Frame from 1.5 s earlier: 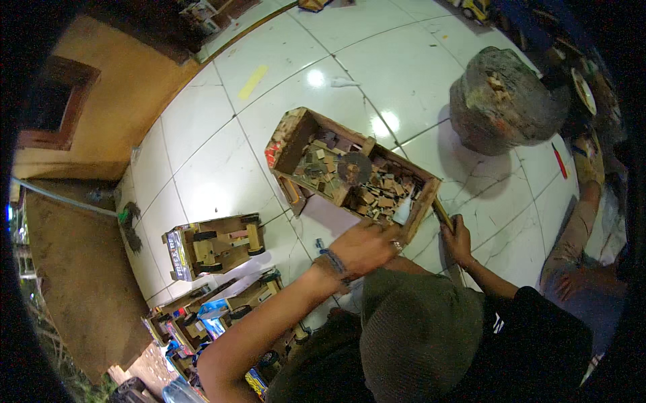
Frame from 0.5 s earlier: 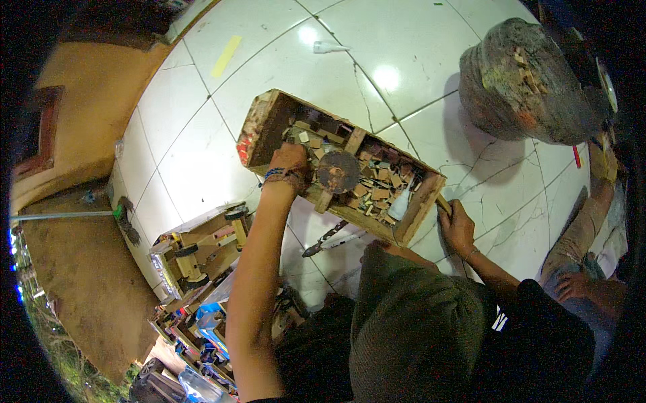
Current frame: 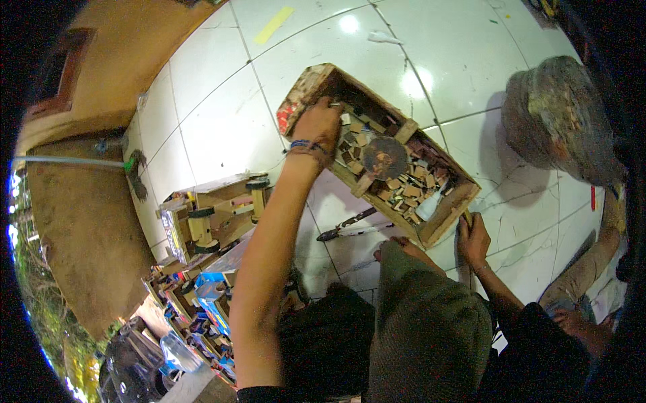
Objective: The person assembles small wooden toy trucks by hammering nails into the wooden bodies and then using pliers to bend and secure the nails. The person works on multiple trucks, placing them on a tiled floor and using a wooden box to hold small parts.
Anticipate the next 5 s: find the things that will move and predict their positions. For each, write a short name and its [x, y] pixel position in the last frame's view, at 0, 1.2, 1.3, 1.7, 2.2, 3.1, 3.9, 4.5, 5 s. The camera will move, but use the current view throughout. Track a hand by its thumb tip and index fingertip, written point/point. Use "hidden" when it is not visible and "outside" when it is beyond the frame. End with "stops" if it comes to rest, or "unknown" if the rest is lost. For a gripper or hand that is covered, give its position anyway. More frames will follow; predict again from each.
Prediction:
wooden-handled hammer: [468, 222] [454, 241] stops
pliers with worn white handles: [348, 228] [348, 228] [348, 228] [348, 238] [317, 230] [317, 238] [322, 248] [322, 246] [306, 263]
small square wooden piece: hidden [296, 180] [300, 192] [290, 223] [253, 238] [270, 255] [267, 263] [259, 278] [275, 271]
thin metal nail: hidden hidden hidden hidden hidden [302, 217] [313, 207] [309, 245] [303, 270]
left hand: [336, 123]/[341, 113] [309, 184]/[309, 172] [310, 197]/[310, 184] [294, 230]/[292, 214] [251, 245]/[255, 227] [262, 262]/[274, 240] [253, 267]/[264, 252] [246, 280]/[258, 261] [271, 277]/[280, 255]
right hand: [464, 218]/[470, 219] [408, 258]/[398, 246] [378, 251]/[366, 235] [358, 244]/[359, 225] [342, 236]/[319, 210] [344, 228]/[309, 205] [344, 239]/[322, 222] [332, 256]/[317, 228] [305, 268]/[310, 258]

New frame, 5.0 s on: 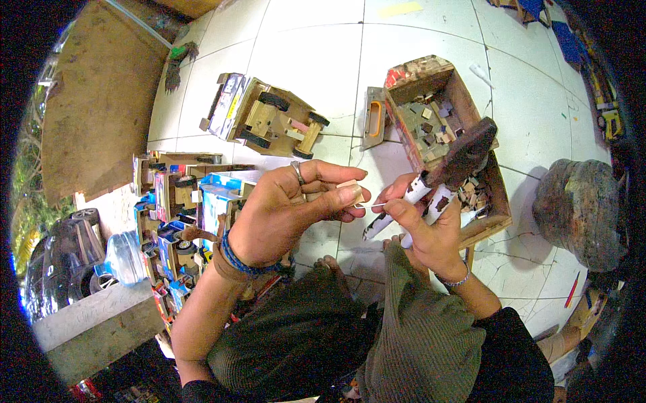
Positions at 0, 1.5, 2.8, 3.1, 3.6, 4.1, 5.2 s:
pliers with worn white handles: [436, 179] [381, 181] [380, 187] [380, 188] [380, 191] [383, 192] [386, 193]
small square wooden piece: [349, 190] [311, 174] [303, 172] [302, 171] [299, 175] [300, 172] [306, 166]
thin metal nail: [376, 205] [345, 161] [327, 159] [325, 159] [322, 162] [324, 161] [329, 157]
left hand: [351, 191]/[358, 179] [332, 173]/[316, 162] [321, 175]/[322, 157] [321, 172]/[319, 155] [321, 178]/[317, 156] [321, 175]/[317, 154] [325, 170]/[325, 149]
right hand: [384, 202]/[388, 196] [389, 207]/[384, 170] [376, 215]/[375, 182] [375, 217]/[375, 183] [367, 217]/[369, 190] [364, 216]/[370, 194] [362, 219]/[369, 201]

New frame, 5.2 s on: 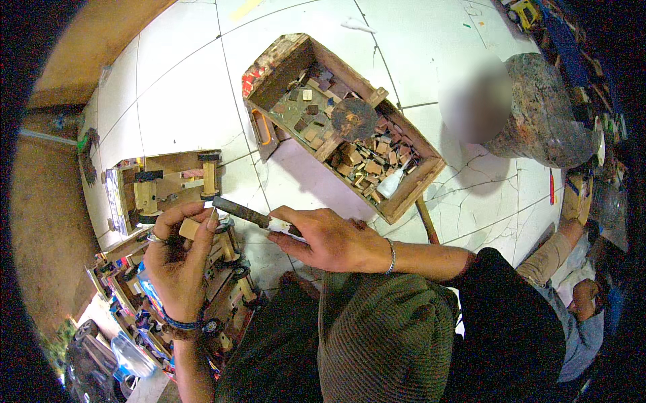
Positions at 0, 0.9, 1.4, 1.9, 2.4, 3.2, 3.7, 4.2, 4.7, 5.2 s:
pliers with worn white handles: [264, 221] [273, 235] [303, 249] [301, 251] [306, 250] [273, 229] [280, 222] [281, 223] [278, 226] [221, 219]
small square wooden piece: [190, 229] [208, 242] [238, 241] [237, 244] [243, 244] [226, 217] [227, 221] [226, 217] [227, 229] hidden
thin metal nail: [210, 205] hidden hidden hidden hidden [243, 207] [245, 211] [244, 209] [250, 212] hidden
left hand: [209, 222]/[198, 203] [235, 228]/[236, 212] [266, 234]/[265, 225] [267, 238]/[266, 230] [274, 236]/[272, 229] [243, 224]/[239, 207] [240, 223]/[240, 209] [240, 219]/[240, 207] [242, 223]/[246, 217] [191, 219]/[205, 218]
right hand: [275, 242]/[275, 219] [283, 259]/[284, 241] [378, 171]/[373, 158] [393, 156]/[392, 149] [375, 175]/[388, 166] [304, 242]/[296, 212] [313, 232]/[297, 207] [311, 234]/[298, 211] [304, 234]/[302, 213] [279, 193]/[263, 174]

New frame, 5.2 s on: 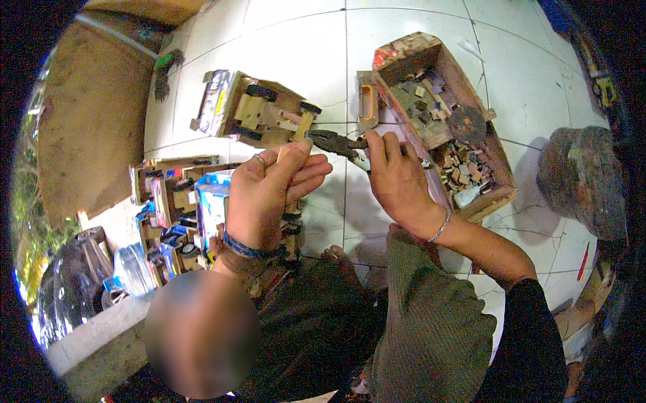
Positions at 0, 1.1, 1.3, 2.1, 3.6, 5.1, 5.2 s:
wooden-handled hammer: [475, 266] hidden hidden hidden [115, 248] [110, 258] [111, 261]
pliers with worn white handles: [353, 150] [382, 198] stops
small square wooden piece: hidden [206, 246] [143, 257] [144, 203] [143, 199] [146, 196] hidden
left hand: [303, 145]/[308, 154] [207, 257]/[210, 242] [147, 263]/[150, 249] [140, 207]/[144, 200] stops
right hand: [378, 163]/[371, 139] [398, 201]/[393, 183] [404, 198]/[400, 181] [433, 122]/[438, 104] [141, 214]/[128, 206] [140, 219]/[124, 218] [139, 222]/[125, 222]

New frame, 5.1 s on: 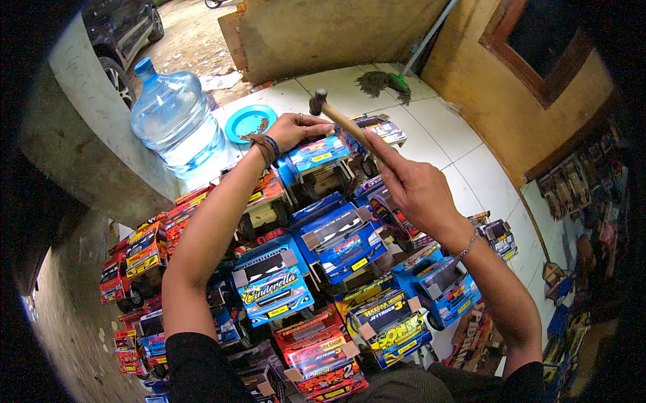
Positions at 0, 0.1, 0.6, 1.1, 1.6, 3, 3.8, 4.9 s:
wooden-handled hammer: [348, 126] [344, 132] [566, 202] [529, 358] [483, 385] [545, 338] [519, 209] [332, 134]
small square wooden piece: [330, 131] hidden hidden hidden hidden [441, 255] [284, 142] [291, 145]
left hand: [324, 130]/[321, 132] [324, 127]/[323, 129] [292, 118]/[297, 115] [287, 103]/[287, 106] [280, 95]/[276, 96] [435, 266]/[440, 248] [285, 138]/[282, 139] [289, 138]/[288, 139]
right hand: [383, 172]/[370, 136] [380, 171]/[366, 138] [550, 231]/[548, 209] [523, 353]/[518, 352] [464, 372]/[467, 373] [582, 268]/[566, 261] [520, 247]/[508, 220] [350, 154]/[348, 136]

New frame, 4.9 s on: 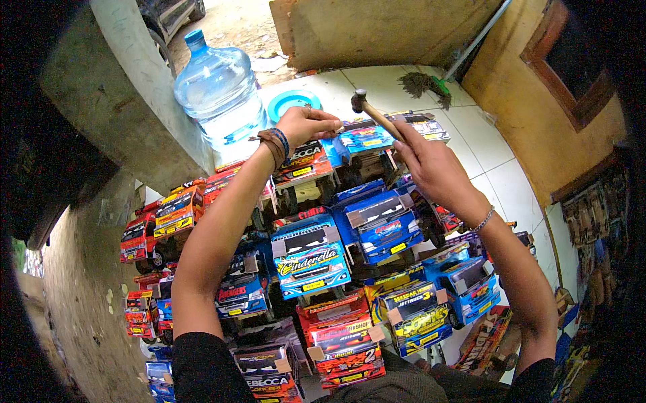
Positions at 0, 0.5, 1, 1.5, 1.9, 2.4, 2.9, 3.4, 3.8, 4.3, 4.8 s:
wooden-handled hammer: [385, 123] [381, 125] [379, 124] [379, 126] [379, 127] [379, 134] [375, 118] [390, 112] [585, 264] outside outside
left hand: [339, 122]/[337, 123] [339, 122]/[336, 124] [340, 122]/[338, 123] [341, 123]/[338, 124] [340, 123]/[339, 123] [340, 124]/[337, 125] [341, 122]/[339, 123] [340, 124]/[338, 125] [329, 115]/[327, 122] [278, 94]/[280, 88] [537, 283]/[542, 274]
right hand: [400, 144]/[399, 126] [402, 154]/[391, 123] [401, 154]/[389, 123] [400, 152]/[387, 123] [407, 157]/[387, 122] [410, 159]/[388, 122] [404, 158]/[384, 118] [418, 146]/[404, 109] [589, 241]/[589, 213] [539, 382]/[523, 389] [425, 399]/outside

